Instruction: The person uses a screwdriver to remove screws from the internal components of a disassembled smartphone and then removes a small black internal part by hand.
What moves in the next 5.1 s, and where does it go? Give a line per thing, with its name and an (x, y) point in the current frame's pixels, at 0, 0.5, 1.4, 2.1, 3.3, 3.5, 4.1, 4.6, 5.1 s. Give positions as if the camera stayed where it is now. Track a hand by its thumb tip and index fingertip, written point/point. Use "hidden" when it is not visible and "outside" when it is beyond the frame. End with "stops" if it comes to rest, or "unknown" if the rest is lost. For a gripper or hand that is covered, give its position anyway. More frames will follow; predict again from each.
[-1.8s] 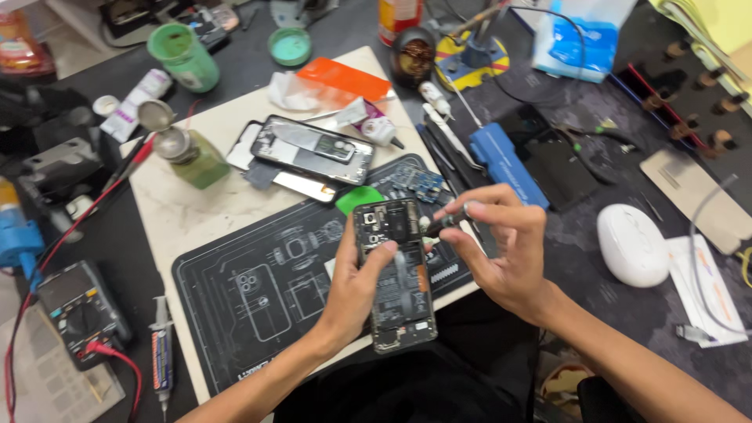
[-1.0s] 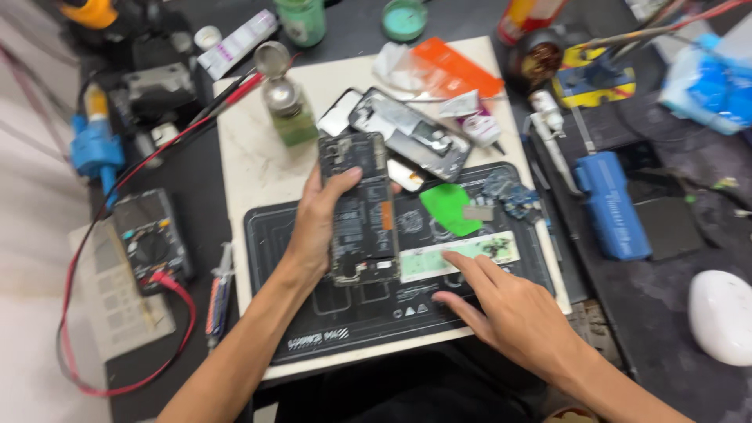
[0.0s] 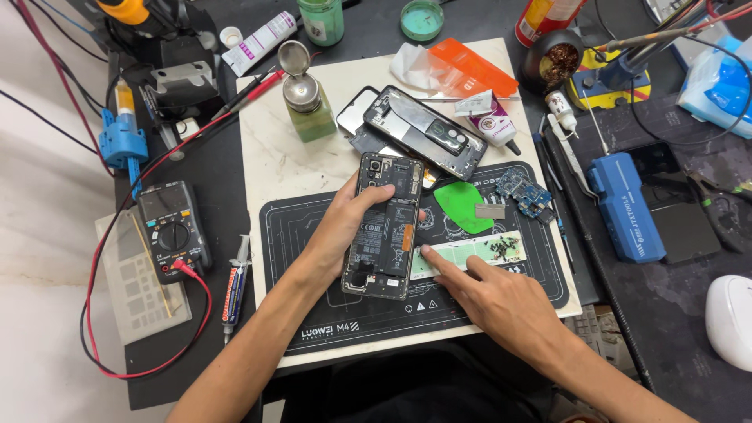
opened smartphone with exposed battery: (383, 226) (383, 226) (383, 279) (381, 289) (379, 292) (382, 293) (382, 290) (382, 290) (378, 285)
black precision screwdriver with silver cap: hidden hidden (446, 238) (430, 251) (411, 240) (415, 252) (408, 244) (413, 233) (445, 228)
left hand: (390, 188)/(402, 174) (390, 190)/(403, 174) (388, 244)/(399, 232) (385, 255)/(396, 243) (379, 257)/(388, 239) (385, 254)/(392, 242) (382, 256)/(388, 240) (381, 255)/(388, 239) (378, 249)/(390, 236)
right hand: (442, 290)/(423, 243) (443, 287)/(428, 246) (460, 242)/(477, 205) (429, 264)/(456, 241) (428, 254)/(432, 234) (411, 265)/(429, 243) (420, 261)/(423, 236) (411, 260)/(421, 217) (451, 249)/(436, 223)

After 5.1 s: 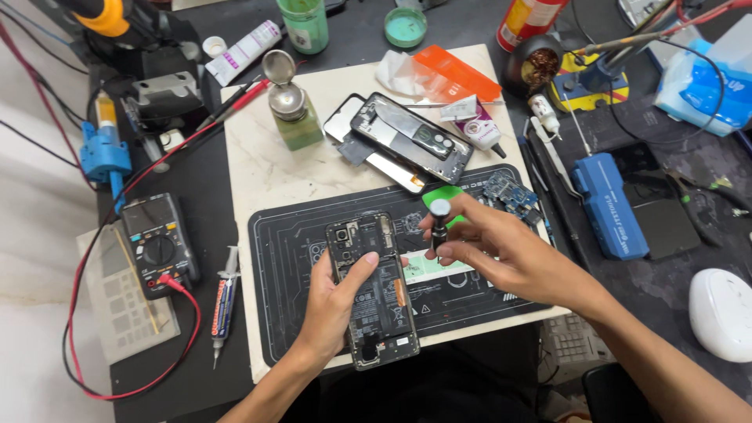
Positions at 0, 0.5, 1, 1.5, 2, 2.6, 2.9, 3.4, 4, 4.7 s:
opened smartphone with exposed battery: (372, 290) (377, 293) (387, 305) (391, 305) stops
black precision screwdriver with silver cap: (438, 231) (443, 228) (429, 249) (395, 259) (411, 265) (413, 269) (412, 263) (398, 261) (403, 258) (391, 239)
left hand: (372, 255)/(384, 241) (378, 258)/(389, 245) (389, 284)/(394, 250) (393, 283)/(392, 256) (397, 282)/(395, 250) (398, 285)/(395, 252) (395, 282)/(394, 250) stops
right hand: (444, 253)/(429, 227) (445, 245)/(433, 229) (432, 270)/(462, 221) (401, 279)/(419, 246) (403, 278)/(429, 256) (409, 279)/(438, 264) (416, 268)/(431, 252) (412, 280)/(420, 262) (404, 284)/(419, 253) (396, 269)/(404, 215)

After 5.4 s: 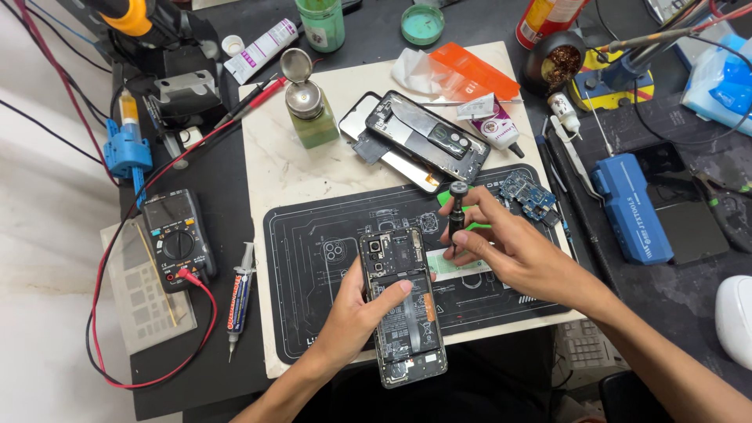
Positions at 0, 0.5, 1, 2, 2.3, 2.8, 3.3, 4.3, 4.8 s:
black precision screwdriver with silver cap: (456, 216) (468, 235) (469, 269) (464, 248) (418, 264) (412, 268) (410, 270) hidden hidden
left hand: (407, 284)/(409, 255) (408, 285)/(411, 259) (406, 285)/(408, 258) (409, 286)/(410, 259) (409, 286)/(406, 253) (409, 284)/(408, 253) (409, 285)/(408, 255) (419, 288)/(406, 255) (414, 291)/(401, 238)
right hand: (456, 235)/(442, 213) (480, 257)/(475, 244) (479, 280)/(455, 259) (470, 269)/(460, 241) (410, 285)/(404, 256) (408, 287)/(401, 256) (406, 289)/(399, 258) (406, 269)/(417, 258) (426, 300)/(380, 237)

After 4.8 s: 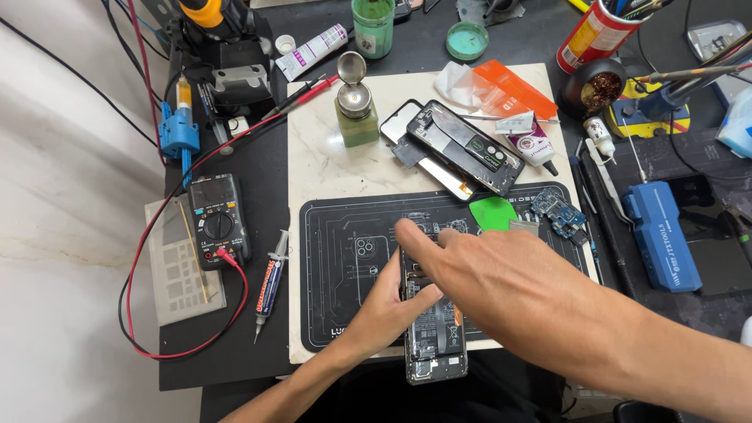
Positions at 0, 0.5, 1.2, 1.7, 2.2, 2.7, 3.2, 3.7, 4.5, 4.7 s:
black precision screwdriver with silver cap: hidden hidden (497, 266) (433, 287) (412, 291) (415, 291) (503, 255) (501, 262) (502, 258) (493, 261)
left hand: (441, 292)/(430, 241) (442, 293)/(434, 240) (441, 291)/(441, 247) (441, 296)/(437, 260) (445, 313)/(436, 265) (447, 313)/(440, 260) (447, 306)/(440, 248) (449, 308)/(444, 252) (441, 287)/(443, 259) (442, 288)/(446, 256)
right hand: (459, 300)/(418, 235) (434, 286)/(446, 269) (500, 287)/(504, 248) (430, 303)/(427, 272) (434, 290)/(430, 275) (429, 297)/(432, 273) (493, 283)/(491, 255) (494, 281)/(489, 258) (500, 280)/(497, 245) (489, 281)/(487, 248)

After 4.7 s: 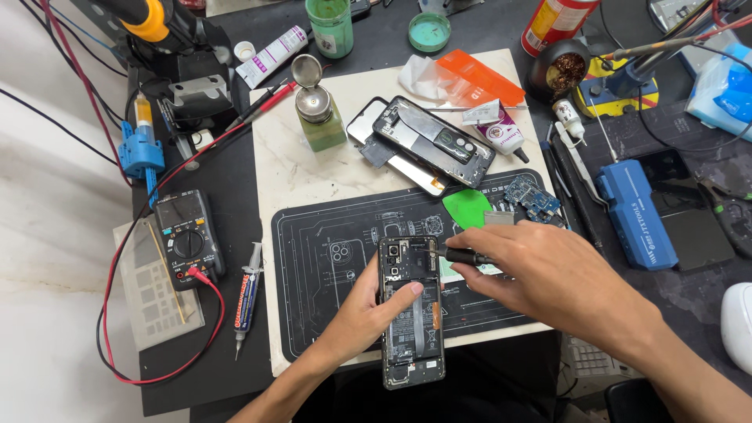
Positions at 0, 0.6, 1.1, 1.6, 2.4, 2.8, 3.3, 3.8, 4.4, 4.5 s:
black precision screwdriver with silver cap: (463, 256) (460, 257) (449, 259) hidden hidden hidden hidden (474, 254) (445, 269) (447, 268)
right hand: (461, 277)/(457, 244) (457, 276)/(452, 243) (442, 276)/(448, 222) (444, 286)/(453, 229) (475, 274)/(470, 248) (474, 271)/(470, 258) (474, 265)/(482, 243) (471, 279)/(469, 226) (436, 287)/(446, 258) (434, 274)/(462, 272)

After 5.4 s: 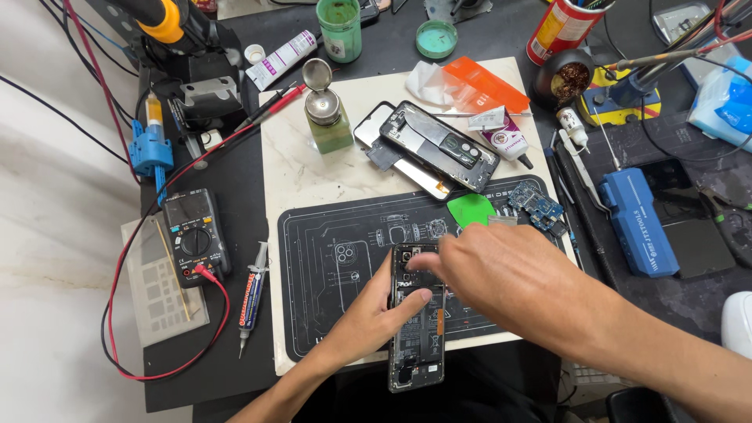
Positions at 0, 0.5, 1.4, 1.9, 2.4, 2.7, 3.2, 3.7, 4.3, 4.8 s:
opened smartphone with exposed battery: (417, 317) (416, 317) (417, 316) (414, 307) (415, 310) (416, 311) (415, 312) (417, 306) (410, 267) (407, 267)
black precision screwdriver with silver cap: (465, 265) (473, 263) (478, 263) (481, 262) (477, 259) (465, 256) (472, 257) (479, 258) hidden hidden
left hand: (429, 294)/(423, 240) (429, 293)/(430, 247) (426, 292)/(426, 249) (418, 280)/(419, 249) (421, 285)/(420, 246) (424, 287)/(422, 246) (423, 286)/(423, 248) (426, 281)/(429, 242) (431, 251)/(442, 205) (425, 246)/(430, 211)
right hand: (430, 283)/(447, 249) (461, 287)/(460, 238) (487, 268)/(482, 236) (473, 280)/(476, 245) (464, 273)/(477, 250) (466, 264)/(493, 246) (464, 273)/(484, 245) (465, 276)/(479, 234) (481, 253)/(503, 234) (488, 255)/(499, 234)

